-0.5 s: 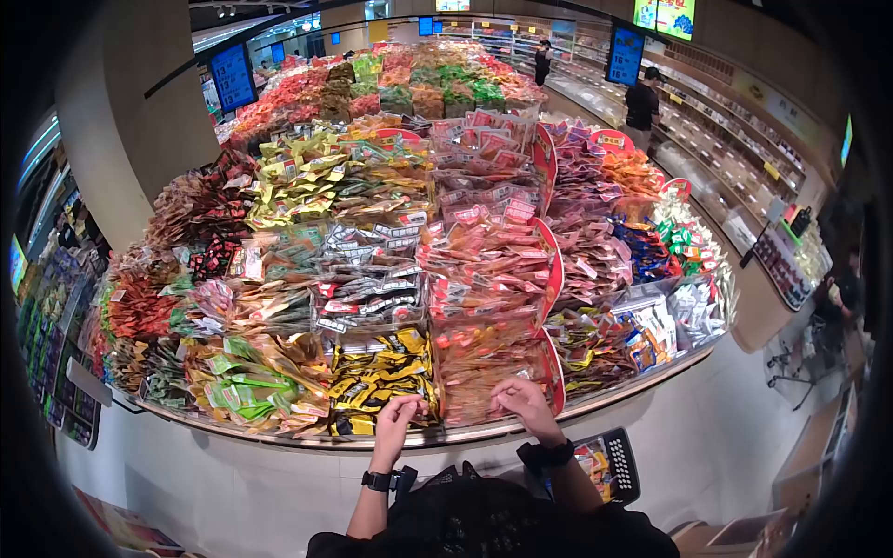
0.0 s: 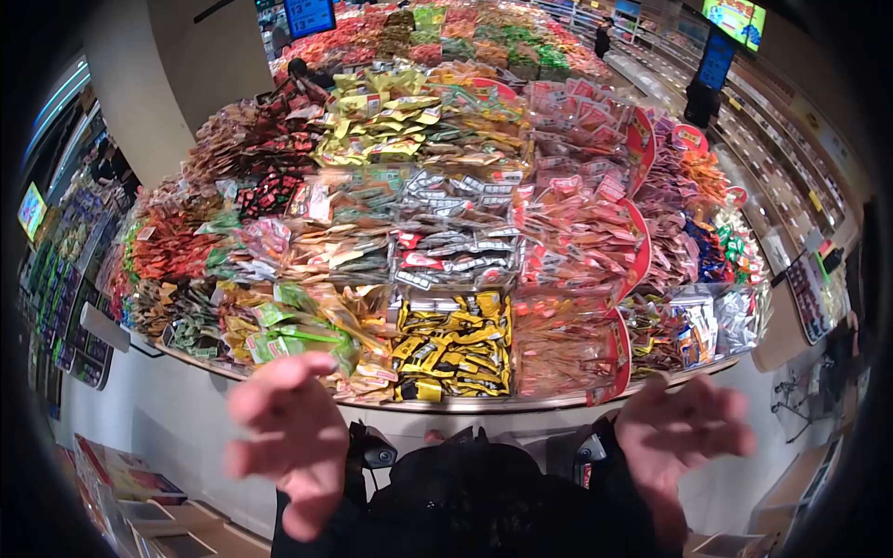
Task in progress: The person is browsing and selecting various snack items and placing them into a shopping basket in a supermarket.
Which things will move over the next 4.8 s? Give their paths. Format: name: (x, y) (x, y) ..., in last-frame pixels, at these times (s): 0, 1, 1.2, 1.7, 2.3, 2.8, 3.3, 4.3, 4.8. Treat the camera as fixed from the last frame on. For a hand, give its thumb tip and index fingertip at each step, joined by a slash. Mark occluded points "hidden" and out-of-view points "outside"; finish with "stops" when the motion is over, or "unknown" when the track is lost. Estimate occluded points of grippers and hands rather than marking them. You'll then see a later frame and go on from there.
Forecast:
left hand: (319, 539)/(232, 451) (453, 328)/(464, 269) (471, 303)/(477, 296) (473, 322)/(480, 318) (451, 337)/(457, 331) (446, 351)/(450, 344) (454, 355)/(457, 348) (353, 268)/(358, 268) (318, 210)/(321, 218)
right hand: (670, 539)/(747, 434) (629, 313)/(604, 279) (524, 279)/(517, 273) (497, 300)/(490, 294) (503, 319)/(496, 315) (503, 334)/(497, 330) (510, 338)/(503, 334) (524, 341)/(516, 339) (546, 342)/(540, 342)

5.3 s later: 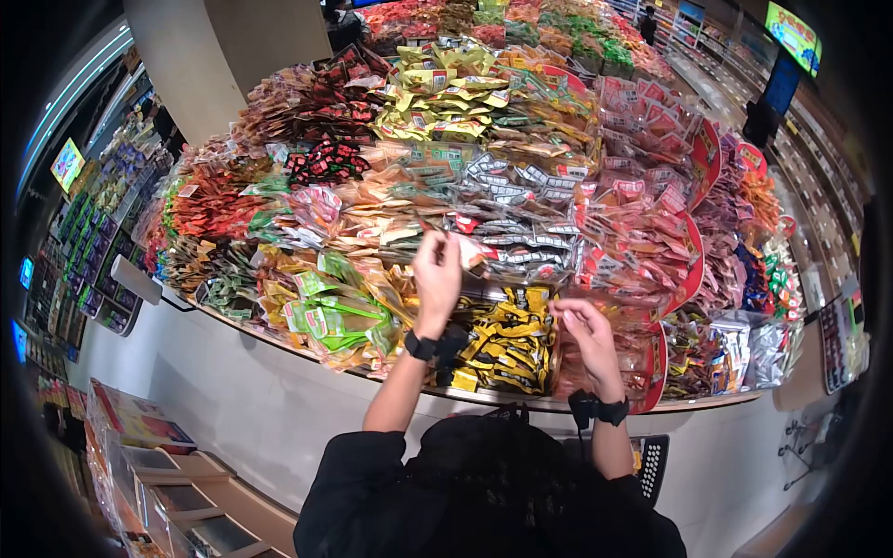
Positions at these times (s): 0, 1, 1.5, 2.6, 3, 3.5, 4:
brown and red snack packet: (462, 247) (583, 310) (577, 315) (573, 316) (589, 309) (553, 321) (594, 347)
left hand: (453, 232)/(453, 246) (536, 300)/(539, 298) (522, 290)/(530, 290) (519, 297)/(525, 292) (533, 308)/(525, 288) (524, 317)/(538, 296) (554, 340)/(569, 333)
right hand: (566, 313)/(559, 303) (615, 298)/(591, 288) (612, 302)/(589, 298) (612, 302)/(589, 296) (617, 303)/(599, 297) (574, 340)/(573, 320) (619, 335)/(612, 324)

